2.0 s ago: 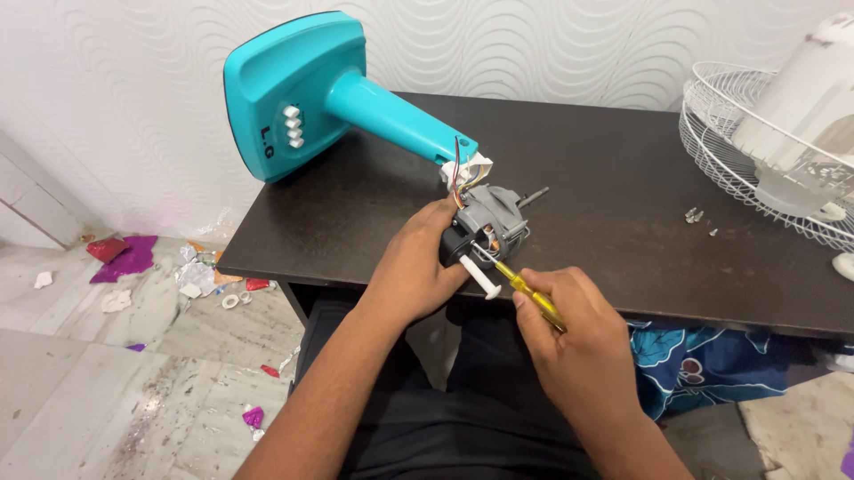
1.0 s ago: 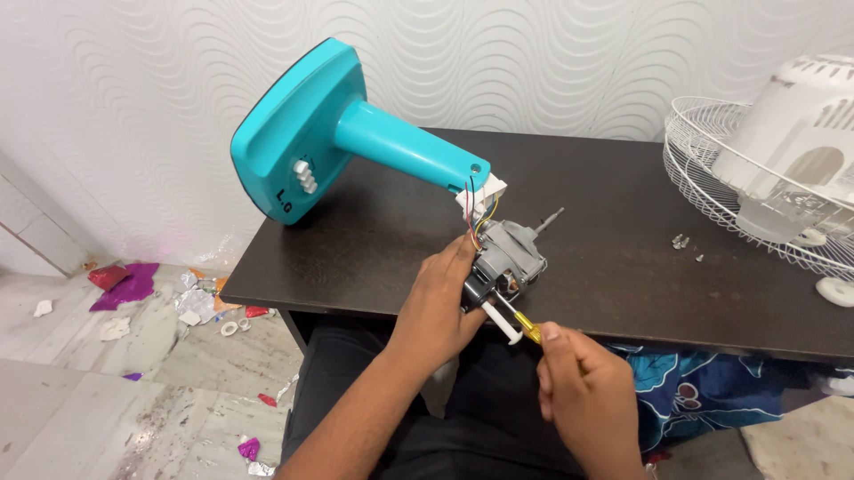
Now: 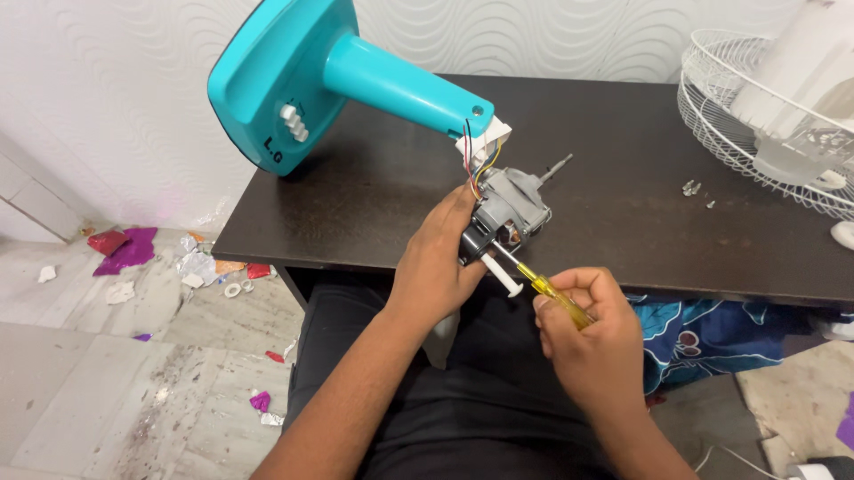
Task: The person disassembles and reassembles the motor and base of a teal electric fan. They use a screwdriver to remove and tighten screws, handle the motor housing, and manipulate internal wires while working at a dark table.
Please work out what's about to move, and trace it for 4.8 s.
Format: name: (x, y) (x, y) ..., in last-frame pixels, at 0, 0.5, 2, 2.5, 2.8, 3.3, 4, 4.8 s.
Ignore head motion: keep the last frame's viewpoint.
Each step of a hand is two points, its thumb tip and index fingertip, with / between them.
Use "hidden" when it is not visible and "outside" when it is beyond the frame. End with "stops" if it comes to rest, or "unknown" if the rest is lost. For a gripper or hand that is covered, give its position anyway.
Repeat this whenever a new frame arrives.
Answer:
yellow-handled screwdriver: (543, 285) (540, 281) (552, 278) (521, 275) (518, 282) (529, 286) (539, 276) (546, 276)
left hand: (492, 255)/(471, 181) (490, 254)/(470, 184) (492, 253)/(459, 188) (473, 273)/(463, 182) (467, 227)/(466, 180) (463, 224)/(464, 182) (485, 273)/(468, 191) (476, 260)/(464, 197)
right hand: (539, 296)/(551, 286) (558, 272)/(531, 291) (548, 291)/(561, 268) (503, 285)/(516, 274) (499, 282)/(514, 281) (509, 287)/(511, 274) (510, 279)/(511, 266) (536, 276)/(542, 252)

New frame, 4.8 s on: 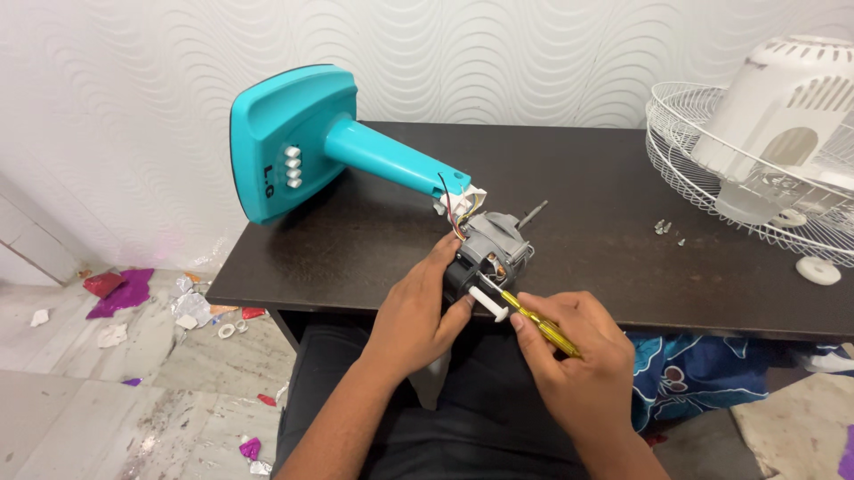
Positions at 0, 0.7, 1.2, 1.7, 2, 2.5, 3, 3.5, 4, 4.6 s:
yellow-handled screwdriver: (528, 316) (530, 321) (533, 321) (532, 321) (528, 319) (524, 320) (532, 321) (528, 323) (590, 234) (576, 227)
right hand: (520, 316)/(524, 293) (521, 325)/(524, 301) (524, 321)/(525, 296) (523, 320)/(524, 297) (516, 318)/(520, 295) (525, 327)/(535, 310) (531, 328)/(543, 315) (534, 324)/(537, 316) (586, 243)/(590, 226) (570, 243)/(582, 234)

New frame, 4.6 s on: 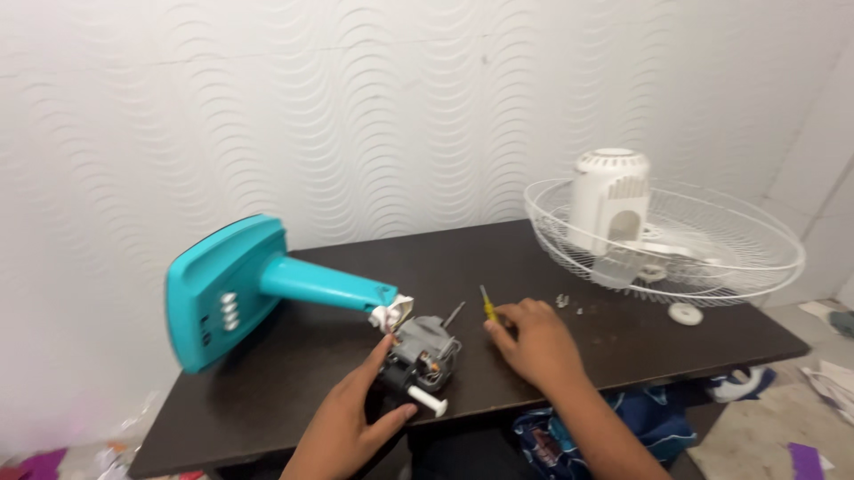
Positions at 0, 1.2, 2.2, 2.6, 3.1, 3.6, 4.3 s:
grey fan motor: (422, 356) (418, 344) (431, 315) (433, 303) (521, 272) (445, 302) (445, 317)
teal fan base with neck: (258, 283) (258, 266) (255, 281) (257, 276) (340, 237) (238, 280) (218, 288)
left hand: (409, 415)/(387, 333) (351, 282)/(267, 269) (335, 296)/(297, 265) (338, 289)/(279, 253) (421, 247)/(361, 220) (332, 271)/(260, 254) (324, 279)/(246, 255)
right hand: (489, 324)/(498, 313) (385, 393)/(414, 329) (417, 344)/(422, 323) (404, 329)/(445, 279) (502, 304)/(534, 253) (442, 333)/(456, 277) (458, 345)/(451, 290)

